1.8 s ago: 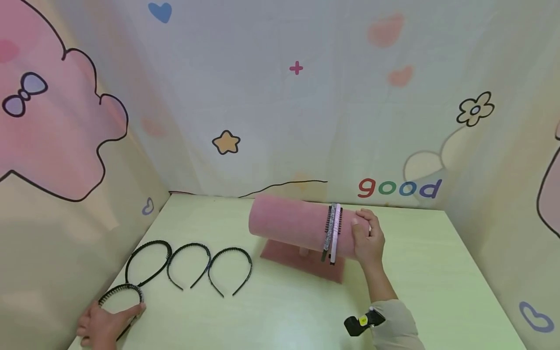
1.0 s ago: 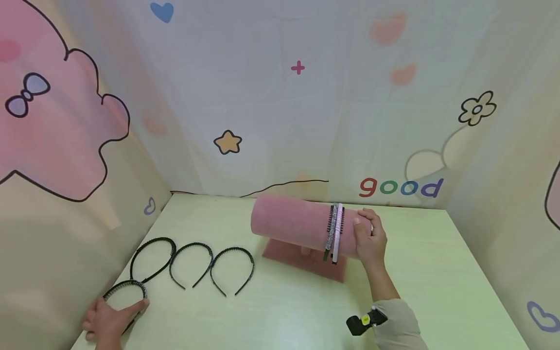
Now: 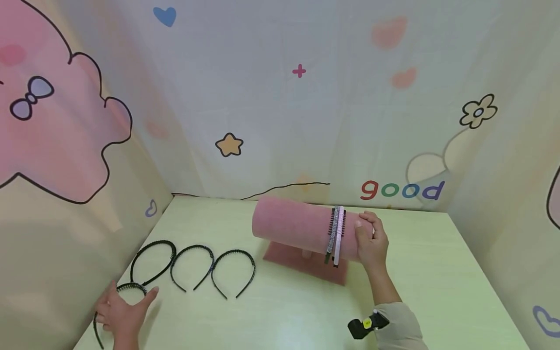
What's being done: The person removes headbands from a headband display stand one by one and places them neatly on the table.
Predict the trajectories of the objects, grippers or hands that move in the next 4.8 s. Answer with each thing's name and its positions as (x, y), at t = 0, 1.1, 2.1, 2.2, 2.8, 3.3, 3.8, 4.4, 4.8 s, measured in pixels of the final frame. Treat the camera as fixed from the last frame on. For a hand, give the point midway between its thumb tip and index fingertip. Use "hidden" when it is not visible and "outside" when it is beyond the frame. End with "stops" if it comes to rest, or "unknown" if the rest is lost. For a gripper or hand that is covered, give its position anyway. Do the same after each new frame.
left hand: (147, 278) (172, 258) (218, 243) (224, 242) (256, 231) (283, 227) (309, 219) (327, 216) (332, 213)

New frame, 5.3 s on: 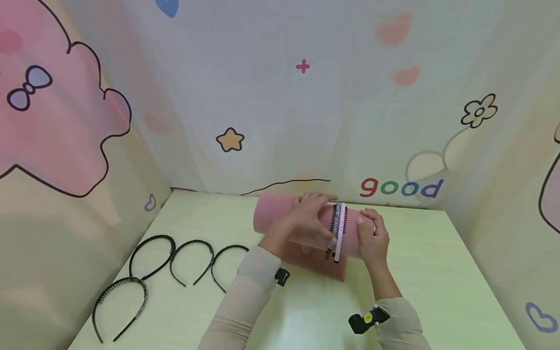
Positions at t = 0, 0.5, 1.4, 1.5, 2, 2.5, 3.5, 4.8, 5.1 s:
silver-patterned toothed headband: (334, 228) (335, 228) (331, 227) (331, 226) (322, 224) (313, 222) (301, 221) (287, 217) (284, 215)
left hand: (336, 214) (339, 217) (337, 219) (335, 218) (326, 218) (320, 217) (307, 215) (295, 212) (292, 212)

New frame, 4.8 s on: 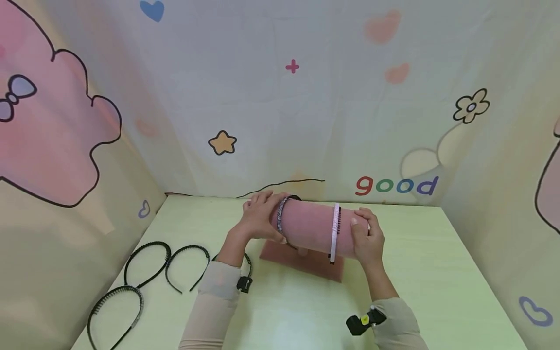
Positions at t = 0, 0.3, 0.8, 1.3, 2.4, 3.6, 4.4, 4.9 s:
silver-patterned toothed headband: (281, 220) (278, 218) (268, 217) (263, 216) (258, 215) (247, 217) (243, 225) (241, 229)
left hand: (289, 214) (286, 214) (276, 213) (272, 212) (268, 211) (257, 213) (250, 220) (247, 222)

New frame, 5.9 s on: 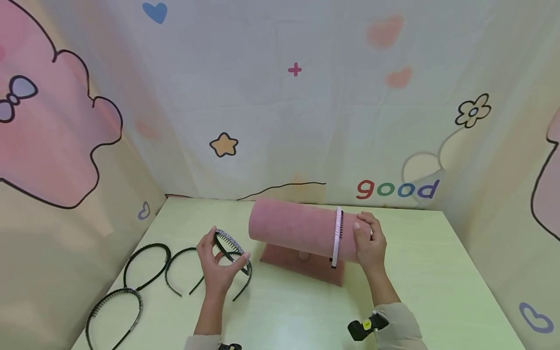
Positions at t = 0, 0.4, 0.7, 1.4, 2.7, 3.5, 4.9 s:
silver-patterned toothed headband: (230, 249) (223, 256) (218, 262) (204, 272) (189, 284) (176, 295) (165, 321)
left hand: (237, 235) (230, 243) (226, 247) (214, 256) (198, 273) (185, 285) (181, 303)

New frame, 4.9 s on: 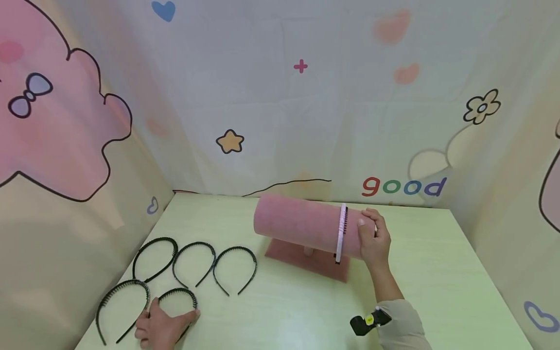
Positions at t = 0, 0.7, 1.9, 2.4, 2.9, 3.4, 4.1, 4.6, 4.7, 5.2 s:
left hand: (188, 295) (187, 291) (188, 275) (209, 259) (236, 242) (266, 227) (308, 216) (317, 213) (319, 213) (331, 215)

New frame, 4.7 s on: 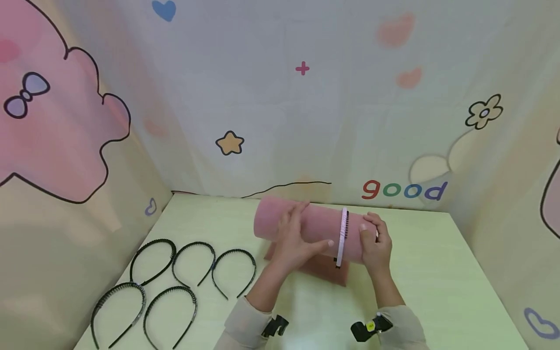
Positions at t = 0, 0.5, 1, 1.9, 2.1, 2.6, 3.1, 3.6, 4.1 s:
pale pink toothed headband: (342, 236) (342, 236) (342, 236) (342, 237) (342, 237) (341, 238) (337, 237) (332, 235) (328, 233)
left hand: (320, 218) (332, 219) (340, 214) (345, 221) (345, 224) (345, 224) (342, 223) (336, 225) (331, 224)

